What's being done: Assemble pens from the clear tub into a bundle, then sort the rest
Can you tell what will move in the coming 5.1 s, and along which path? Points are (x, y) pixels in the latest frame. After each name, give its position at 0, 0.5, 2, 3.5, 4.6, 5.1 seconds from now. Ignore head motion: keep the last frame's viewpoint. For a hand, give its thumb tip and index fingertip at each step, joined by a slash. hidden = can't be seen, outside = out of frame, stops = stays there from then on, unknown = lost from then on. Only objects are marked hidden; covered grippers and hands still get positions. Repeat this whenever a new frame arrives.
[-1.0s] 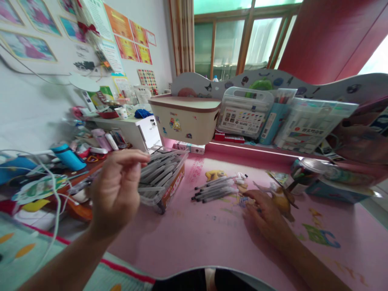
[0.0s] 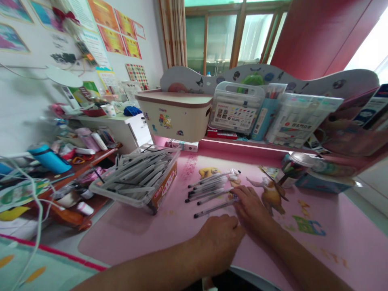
grey pen with black cap: (215, 209) (227, 206) (223, 192) stops
left hand: (237, 241)/(238, 240) (215, 209)/(219, 210) (230, 194)/(230, 201) (231, 189)/(234, 192) (228, 185)/(231, 192) (228, 185)/(229, 190)
right hand: (238, 202)/(228, 194) (235, 202)/(228, 201) (229, 201)/(221, 204) (241, 193)/(242, 205) unknown

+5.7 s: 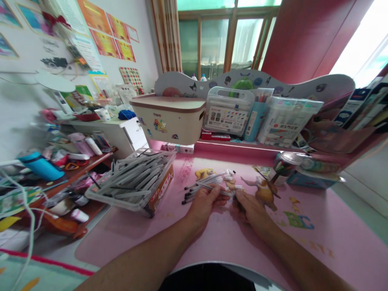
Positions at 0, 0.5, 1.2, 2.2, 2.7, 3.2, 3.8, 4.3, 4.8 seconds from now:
grey pen with black cap: (221, 192) (221, 191) (213, 189) (212, 199) (224, 211) (220, 207) (233, 219) (141, 146) hidden
left hand: (223, 186)/(223, 190) (222, 185)/(223, 189) (211, 178)/(214, 186) (212, 189)/(214, 186) (228, 223)/(237, 202) (223, 207)/(227, 194) (234, 237)/(244, 246) (139, 153)/(143, 156) (143, 153)/(150, 152)
right hand: (235, 190)/(236, 206) (233, 192)/(236, 202) (230, 205)/(236, 209) (237, 197)/(234, 201) (235, 201)/(232, 195) (231, 209)/(223, 189) (233, 193)/(234, 200) (232, 194)/(233, 205) (232, 196)/(232, 206)

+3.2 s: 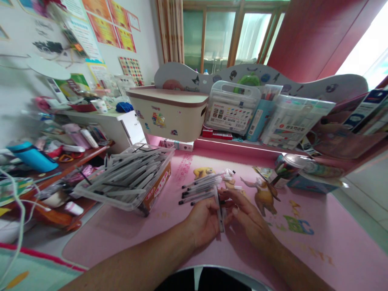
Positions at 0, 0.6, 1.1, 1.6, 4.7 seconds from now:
grey pen with black cap: (219, 209) (234, 226) (137, 141) hidden hidden
left hand: (221, 209)/(227, 196) (235, 246)/(246, 258) (135, 148)/(139, 152) (140, 149)/(147, 148) (142, 149)/(145, 150)
right hand: (230, 212)/(223, 191) (233, 196)/(233, 203) (232, 196)/(232, 207) (231, 198)/(231, 208) (229, 200)/(231, 211)

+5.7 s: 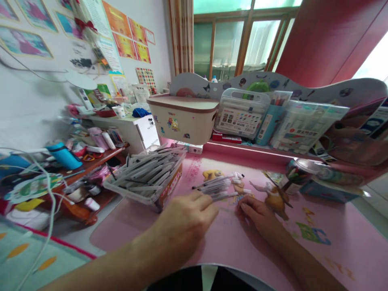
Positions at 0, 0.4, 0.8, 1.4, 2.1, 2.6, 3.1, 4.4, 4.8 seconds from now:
grey pen with black cap: (224, 196) (227, 200) (231, 202) (239, 188) (229, 191) (229, 190) (228, 191) (231, 192) (232, 192)
right hand: (239, 205)/(240, 211) (241, 206)/(238, 203) (246, 204)/(239, 197) unknown

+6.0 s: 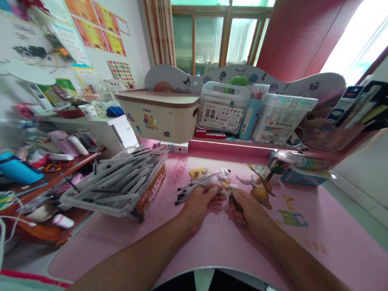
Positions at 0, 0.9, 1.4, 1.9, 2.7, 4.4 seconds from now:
grey pen with black cap: (217, 191) (191, 174) (194, 175) (212, 204) (217, 191) hidden
thin black pen refill: hidden (213, 186) (222, 177) (229, 192) (220, 191) hidden
left hand: (221, 185)/(222, 189) (195, 169)/(199, 175) (208, 181)/(206, 177) (218, 192)/(222, 194) (224, 197)/(224, 199) unknown
right hand: (231, 188)/(231, 203) (229, 198)/(235, 201) (234, 190)/(239, 196) (232, 195)/(229, 195) (237, 189)/(232, 187) (234, 194)/(230, 192)

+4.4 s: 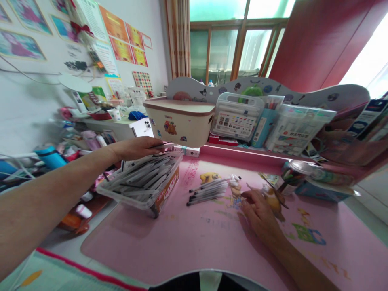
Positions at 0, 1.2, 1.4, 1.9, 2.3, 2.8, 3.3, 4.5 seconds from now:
right hand: (244, 201)/(241, 198) (243, 202)/(240, 199) (243, 203)/(239, 200) (243, 203)/(239, 200) (243, 204)/(240, 201) (243, 204)/(239, 200) (243, 205)/(239, 200) (238, 206)/(232, 204)

